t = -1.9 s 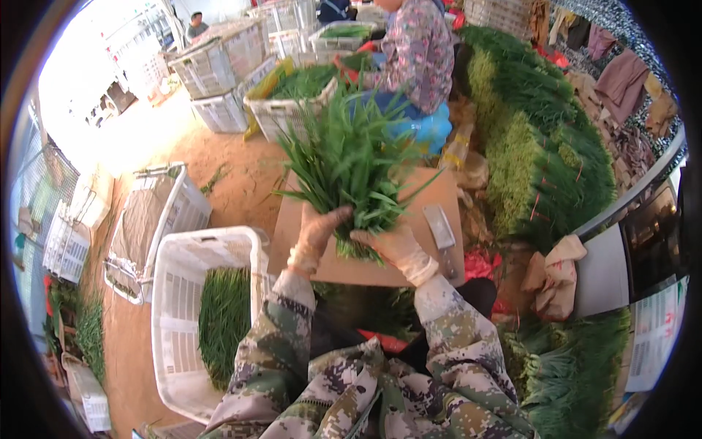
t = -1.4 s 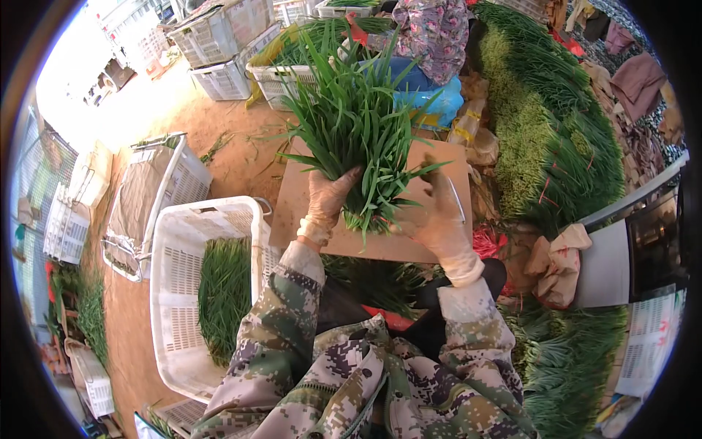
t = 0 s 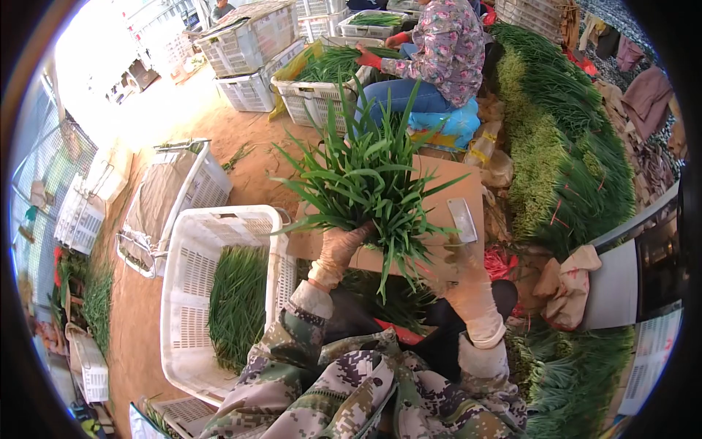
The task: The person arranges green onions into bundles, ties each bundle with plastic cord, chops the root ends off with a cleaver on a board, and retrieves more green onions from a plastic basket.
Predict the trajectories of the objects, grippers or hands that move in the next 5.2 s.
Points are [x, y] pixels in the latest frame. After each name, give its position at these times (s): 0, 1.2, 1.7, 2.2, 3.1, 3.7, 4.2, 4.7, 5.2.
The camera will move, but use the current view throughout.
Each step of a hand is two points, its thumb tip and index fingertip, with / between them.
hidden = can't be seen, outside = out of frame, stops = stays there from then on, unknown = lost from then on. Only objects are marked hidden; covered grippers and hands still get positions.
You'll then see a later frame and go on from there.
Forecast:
tied bundle of green onions: [367, 198] [394, 160] [375, 205] [356, 229] [377, 237] [366, 216] [347, 227] [343, 235] [343, 238]
steel cleaver: [463, 225] [463, 225] [463, 225] [463, 225] [471, 225] [475, 222] [433, 213] [424, 214] [425, 223]
left hand: [371, 223]/[366, 204] [390, 148]/[390, 144] [297, 182]/[309, 175] [296, 221]/[292, 232] [401, 279]/[425, 227] [405, 241]/[409, 197] [402, 243]/[401, 207] [401, 242]/[399, 212] [400, 243]/[399, 215]
right hand: [426, 277]/[447, 235] [382, 190]/[390, 160] [478, 151]/[488, 138] [457, 252]/[470, 250] [465, 250]/[470, 246] [469, 226]/[473, 223] [434, 241]/[437, 248] [429, 238]/[433, 245] [431, 247]/[435, 253]

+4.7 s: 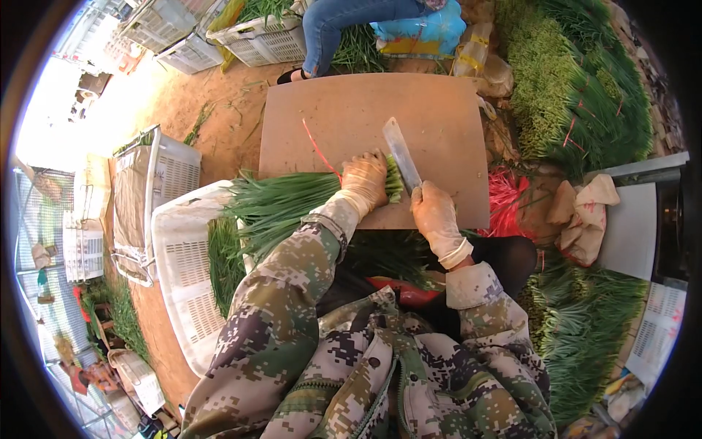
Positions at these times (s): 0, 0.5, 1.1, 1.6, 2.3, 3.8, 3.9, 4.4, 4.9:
steel cleaver: [403, 159] [406, 172] [406, 173] [403, 173] [402, 179] [397, 181] [397, 187] [444, 172] [432, 145]
left hand: [381, 192]/[373, 154] [380, 193]/[374, 158] [380, 191]/[377, 160] [382, 189]/[378, 159] [384, 191]/[379, 162] [387, 199]/[376, 157] [380, 198]/[370, 156] [370, 202]/[359, 147] [346, 222]/[334, 162]
right hand: [414, 188]/[420, 195] [417, 199]/[424, 204] [415, 199]/[420, 204] [408, 202]/[413, 205] [408, 212]/[409, 211] [402, 212]/[404, 211] [404, 220]/[407, 221] [441, 171]/[446, 174] [429, 142]/[425, 139]

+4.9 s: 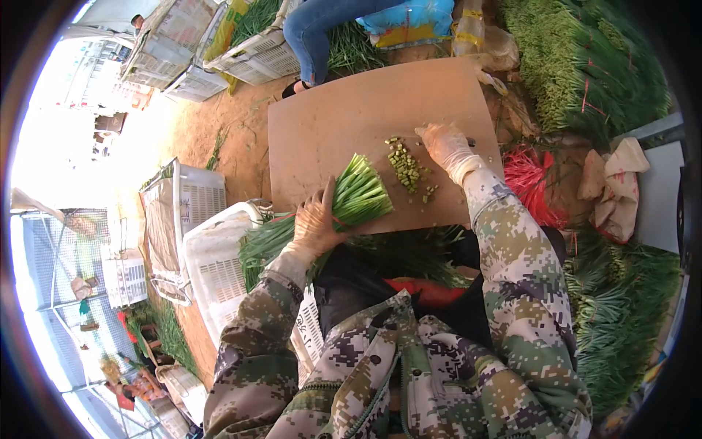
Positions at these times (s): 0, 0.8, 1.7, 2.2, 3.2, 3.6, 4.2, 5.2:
tied bundle of green onions: [324, 214] [240, 236] [249, 247] [276, 287] [289, 308] [286, 311] [267, 314] [298, 312]
steel cleaver: [433, 137] [483, 137] [452, 148] [405, 261] stops
left hand: [353, 231]/[329, 175] [269, 263]/[203, 232] [227, 269]/[223, 233] [267, 311]/[272, 267] [280, 331]/[274, 279] [282, 334]/[273, 280] [272, 330]/[262, 271] [330, 344]/[301, 254]
right hand: [430, 134]/[426, 132] [502, 155]/[501, 146] [471, 164]/[470, 146] [283, 270]/[275, 216] [234, 331]/[225, 315] [232, 347]/[230, 313] [415, 290]/[414, 268] [269, 368]/[292, 257]

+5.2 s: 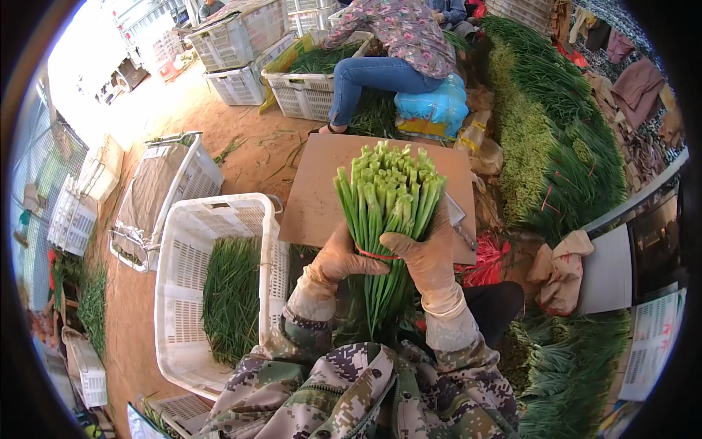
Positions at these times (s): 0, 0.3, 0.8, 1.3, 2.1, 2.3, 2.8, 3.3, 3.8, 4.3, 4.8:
tied bundle of green onions: [387, 225] [388, 227] [397, 231] [402, 238] [410, 240] [422, 248] [435, 250] [440, 230] [472, 229] [472, 234] hidden
left hand: [386, 271]/[378, 205] [392, 264]/[379, 203] [405, 267]/[383, 203] [411, 269]/[382, 199] [410, 273]/[380, 210] [415, 281]/[393, 217] [423, 285]/[398, 222] [438, 230]/[420, 190] [343, 268]/[347, 261] [341, 257]/[346, 257] [338, 260]/[343, 261]
right hand: [381, 240]/[419, 175] [377, 241]/[420, 176] [431, 238]/[435, 236] [447, 235]/[439, 248] [473, 232]/[477, 206] [465, 221]/[468, 192] [492, 210]/[492, 200] [401, 251]/[424, 218] [535, 203]/[517, 190] [535, 211]/[515, 196] unknown

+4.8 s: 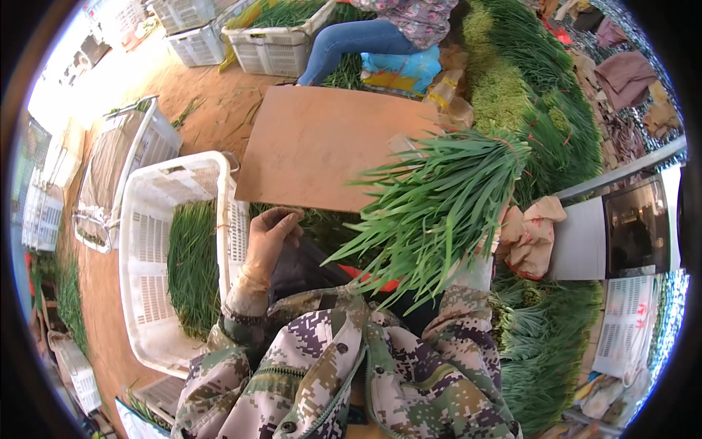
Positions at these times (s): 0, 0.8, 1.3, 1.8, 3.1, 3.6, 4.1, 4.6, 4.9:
tied bundle of green onions: hidden hidden [434, 211] [496, 194] [511, 264] [511, 264] [511, 264] [511, 264] hidden
left hand: [294, 216]/[300, 216] [403, 233]/[407, 200] [360, 205]/[339, 199] [329, 159]/[327, 171] [401, 191]/[400, 174] [402, 190]/[399, 173] [400, 190]/[397, 173] [400, 189]/[397, 172] [396, 191]/[390, 175]

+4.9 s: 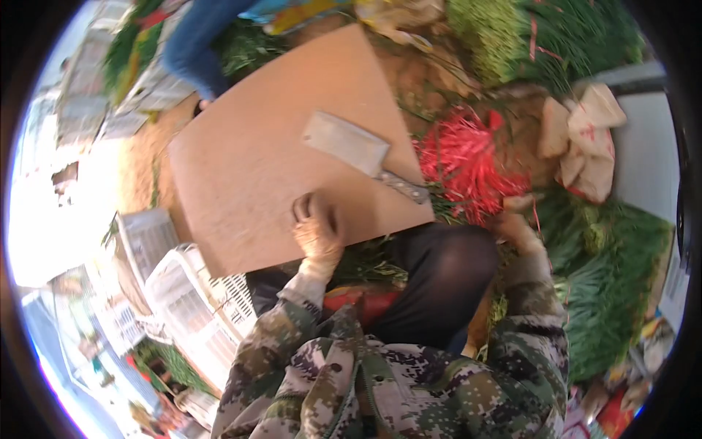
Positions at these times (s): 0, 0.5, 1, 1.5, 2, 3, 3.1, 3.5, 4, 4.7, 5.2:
steel cleaver: [356, 149] [356, 149] [346, 144] [375, 148] [368, 145] [370, 152] stops
red plastic cord strand: [499, 214] [249, 151] [197, 170] [263, 150] [261, 163] [260, 145] stops
white plastic basket of green onions: [200, 313] [200, 313] [200, 313] [200, 313] [200, 313] [223, 340] [222, 336] [212, 320] [200, 309] stops
left hand: [339, 210]/[320, 192] [245, 247]/[272, 230] [191, 231]/[198, 222] [235, 171]/[236, 163] [236, 188]/[225, 168] [252, 373]/[253, 367] [248, 371]/[251, 365] [213, 296]/[210, 296] [230, 255]/[214, 263] [237, 254]/[218, 265] [238, 253]/[221, 260]
right hand: [491, 225]/[490, 228] [270, 249]/[268, 253] [360, 183]/[360, 170] [397, 196]/[399, 176] [391, 191]/[390, 173] [201, 291]/[214, 281] [200, 285]/[207, 273] [198, 282]/[201, 273] [200, 281]/[200, 271] stops

